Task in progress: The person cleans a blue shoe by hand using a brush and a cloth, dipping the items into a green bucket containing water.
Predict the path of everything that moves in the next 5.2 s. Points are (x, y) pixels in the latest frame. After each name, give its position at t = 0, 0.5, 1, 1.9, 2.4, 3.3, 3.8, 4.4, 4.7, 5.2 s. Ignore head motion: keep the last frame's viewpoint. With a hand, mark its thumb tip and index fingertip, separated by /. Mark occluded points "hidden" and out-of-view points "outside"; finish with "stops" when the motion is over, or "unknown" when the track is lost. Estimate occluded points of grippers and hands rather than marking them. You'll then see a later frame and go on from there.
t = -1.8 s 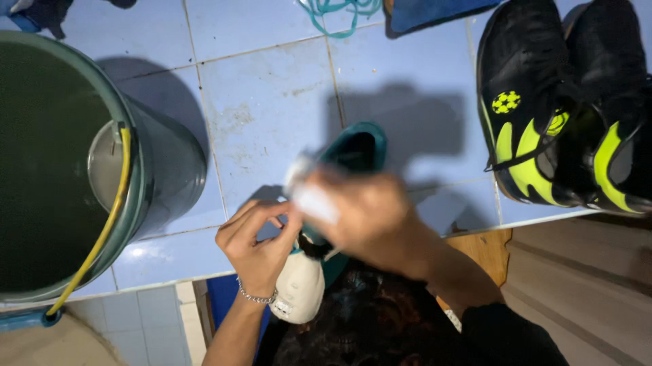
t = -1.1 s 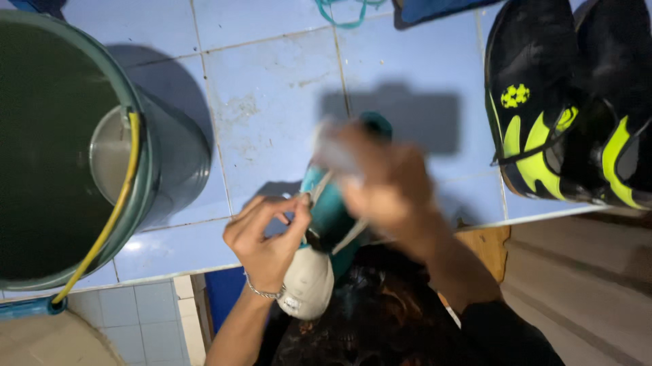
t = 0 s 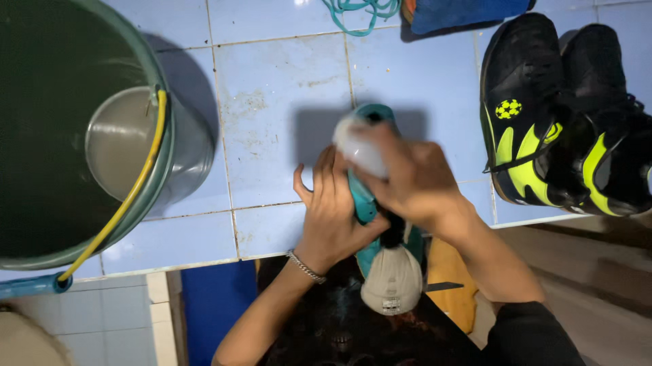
teal shoe with white tongue: (385, 208) (375, 205) (374, 205) (365, 200) (368, 198) (371, 201) (376, 152) (360, 134) (360, 132) (360, 140)
white scrub brush: (362, 147) (352, 153) (342, 161) (345, 157) (355, 157) (346, 185) (390, 178) (347, 168) (347, 157) (374, 145)
left hand: (386, 221)/(347, 156) (375, 211)/(338, 153) (369, 213)/(340, 163) (356, 209)/(335, 161) (361, 208)/(335, 152) (348, 239)/(296, 175) (354, 209)/(301, 166) (329, 200)/(308, 174) (332, 210)/(311, 184) (346, 214)/(309, 189)
right hand: (354, 164)/(365, 131) (345, 157)/(353, 127) (332, 167)/(337, 137) (336, 171)/(342, 133) (348, 162)/(357, 130) (351, 211)/(334, 184) (386, 195)/(390, 177) (321, 199)/(350, 205) (326, 193)/(340, 199) (329, 191)/(345, 201)

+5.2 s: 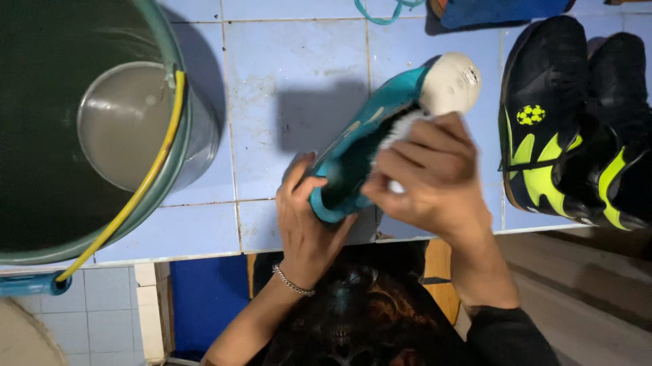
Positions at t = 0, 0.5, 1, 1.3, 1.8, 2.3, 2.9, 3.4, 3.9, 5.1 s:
teal shoe with white tongue: (379, 137) (372, 125) (377, 117) (376, 115) (376, 116) (360, 107) (370, 106) (371, 102) (363, 96) (375, 95)
white scrub brush: (399, 145) (400, 147) (397, 158) (473, 153) (423, 183) (403, 162) (413, 162) (407, 170) (410, 161) (433, 143)
left hand: (358, 214)/(322, 186) (364, 220)/(335, 197) (371, 220)/(339, 195) (385, 220)/(342, 192) (383, 221)/(345, 181) (379, 216)/(339, 177) (382, 211)/(344, 179) (386, 213)/(346, 180) (388, 203)/(349, 184) (392, 195)/(349, 180)
right hand: (348, 191)/(363, 203) (369, 198)/(379, 196) (365, 204)/(385, 207) (474, 165)/(494, 147) (445, 192)/(446, 147) (393, 180)/(388, 149) (400, 169)/(393, 150) (398, 183)/(386, 161) (397, 170)/(400, 144) (404, 176)/(421, 150)

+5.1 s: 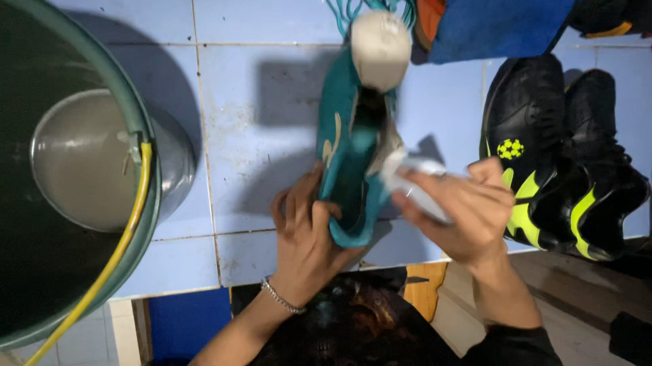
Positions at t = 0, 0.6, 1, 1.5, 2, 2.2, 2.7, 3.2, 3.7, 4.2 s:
white scrub brush: (418, 185) (396, 225) (408, 207) (404, 212) (397, 219) (400, 204) (396, 229) (391, 250) (389, 240) (401, 239)
left hand: (377, 239)/(334, 225) (372, 237)/(335, 222) (378, 234)/(333, 220) (374, 233)/(335, 216) (370, 235)/(331, 217) (369, 233)/(331, 218) (369, 236)/(333, 215) (366, 236)/(332, 219) (366, 231)/(333, 217) (376, 235)/(338, 216)
right hand: (389, 215)/(405, 193) (380, 229)/(375, 213) (389, 225)/(382, 208) (386, 219)/(378, 203) (381, 228)/(375, 209) (382, 220)/(379, 204) (378, 231)/(371, 216) (379, 257)/(367, 234) (376, 239)/(368, 220) (382, 239)/(379, 220)

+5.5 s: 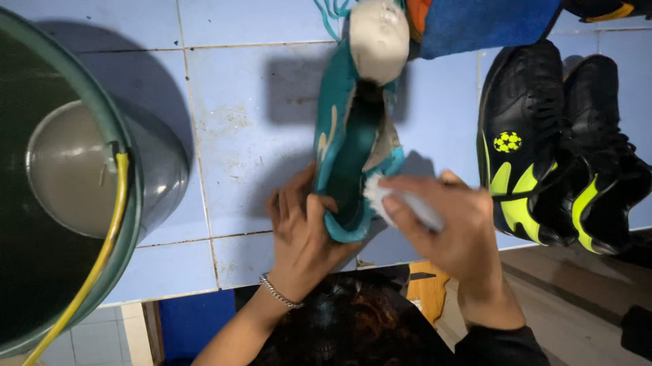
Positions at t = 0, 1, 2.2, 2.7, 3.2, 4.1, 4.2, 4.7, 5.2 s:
teal shoe with white tongue: (360, 129) (365, 132) (369, 135) stops
white scrub brush: (402, 203) (393, 231) (393, 253) (390, 225) (392, 206) (381, 198) (368, 260) (362, 266) (367, 234)
left hand: (376, 234)/(329, 216) (374, 239)/(331, 217) (375, 241)/(335, 220) (366, 234)/(338, 216) (373, 243)/(335, 217) (376, 249)/(337, 212) (373, 244)/(336, 214) (365, 250)/(336, 216) (364, 236)/(334, 213)
right hand: (386, 214)/(381, 202) (378, 237)/(369, 219) (376, 253)/(373, 234) (379, 249)/(373, 227) (373, 240)/(367, 213) (368, 253)/(358, 218) (363, 261)/(350, 232) (350, 283)/(340, 255) (345, 249)/(340, 226)

